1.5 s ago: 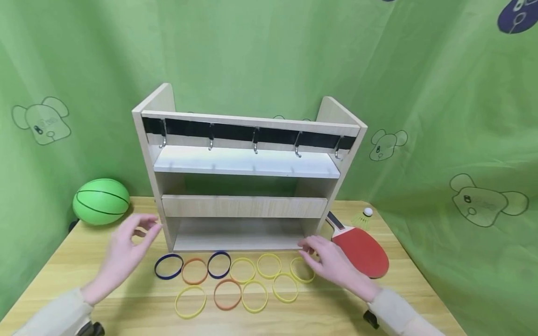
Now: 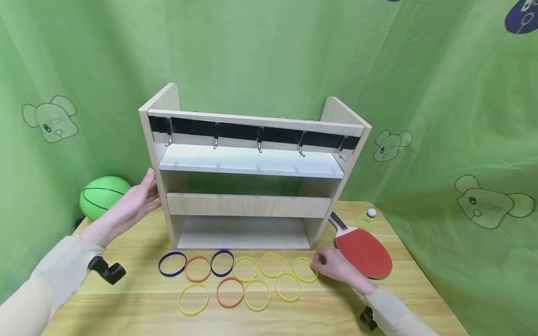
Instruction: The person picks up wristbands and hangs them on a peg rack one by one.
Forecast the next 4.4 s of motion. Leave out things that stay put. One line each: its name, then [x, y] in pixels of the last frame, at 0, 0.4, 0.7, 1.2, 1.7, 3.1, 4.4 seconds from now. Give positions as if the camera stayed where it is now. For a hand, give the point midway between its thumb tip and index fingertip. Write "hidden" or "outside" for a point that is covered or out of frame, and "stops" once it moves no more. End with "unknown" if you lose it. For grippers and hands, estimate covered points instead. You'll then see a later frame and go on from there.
yellow wristband: [305, 270] [306, 269] [307, 270] [300, 255] [281, 225] [174, 157] [169, 160]
right hand: [326, 264] [327, 261] [327, 260] [321, 243] [303, 211] [195, 141] [244, 175]

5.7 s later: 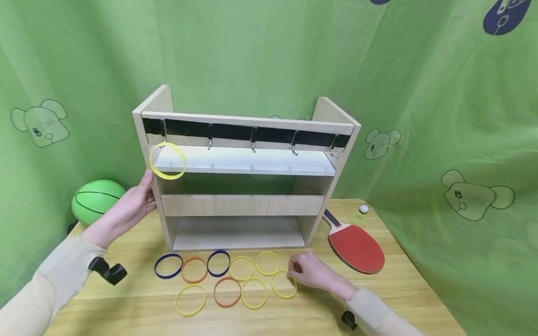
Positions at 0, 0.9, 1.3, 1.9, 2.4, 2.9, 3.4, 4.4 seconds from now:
yellow wristband: [284, 285] [285, 280] [273, 266] [254, 211] [228, 173] [210, 160] stops
right hand: [302, 272] [302, 263] [291, 250] [273, 199] [248, 157] [230, 145] [231, 146] [280, 227]

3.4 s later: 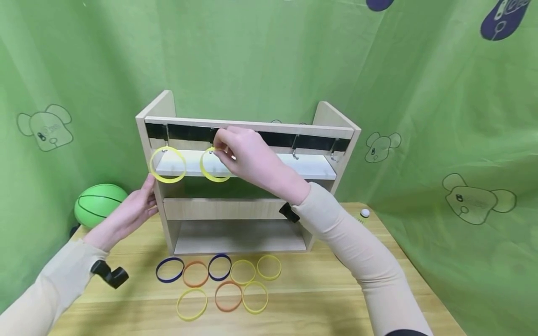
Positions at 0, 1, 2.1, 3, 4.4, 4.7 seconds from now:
yellow wristband: [269, 267] [269, 267] [268, 267] [276, 263] [260, 165] [256, 167]
right hand: [232, 150] [281, 231] [292, 261] [294, 248] [279, 149] [274, 153]

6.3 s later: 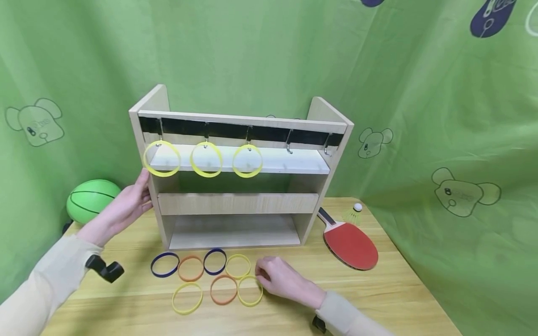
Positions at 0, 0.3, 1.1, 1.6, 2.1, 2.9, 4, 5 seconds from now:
yellow wristband: [250, 290] [250, 291] [262, 281] [279, 228] [290, 176] [287, 165] stops
right hand: [271, 274] [271, 276] [275, 264] [295, 215] [311, 163] [313, 156] [264, 258] [261, 257]

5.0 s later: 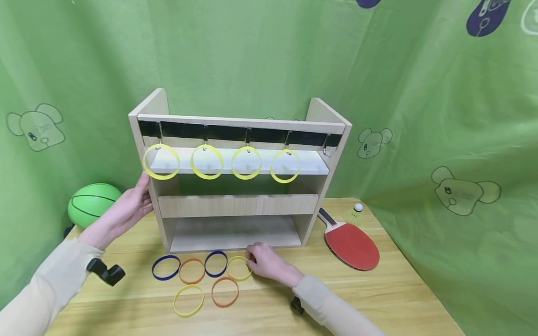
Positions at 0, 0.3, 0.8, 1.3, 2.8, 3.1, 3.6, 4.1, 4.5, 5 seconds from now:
yellow wristband: [239, 268] [243, 266] [263, 255] [295, 214] [322, 167] stops
right hand: [262, 259] [264, 254] [281, 241] [314, 201] [345, 163] [306, 200] [255, 260] [247, 277] [246, 279] [243, 271]

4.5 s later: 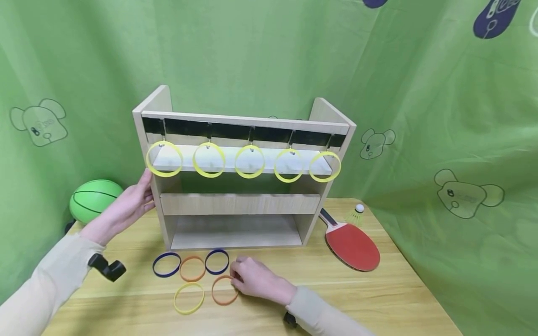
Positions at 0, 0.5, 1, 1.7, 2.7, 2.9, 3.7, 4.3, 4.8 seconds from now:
orange wristband: [224, 289] [229, 286] [217, 257] [172, 172] [164, 159] stops
right hand: [246, 278] [244, 270] [228, 241] [188, 155] [182, 142] [182, 143] [225, 238] [241, 255] [242, 255]

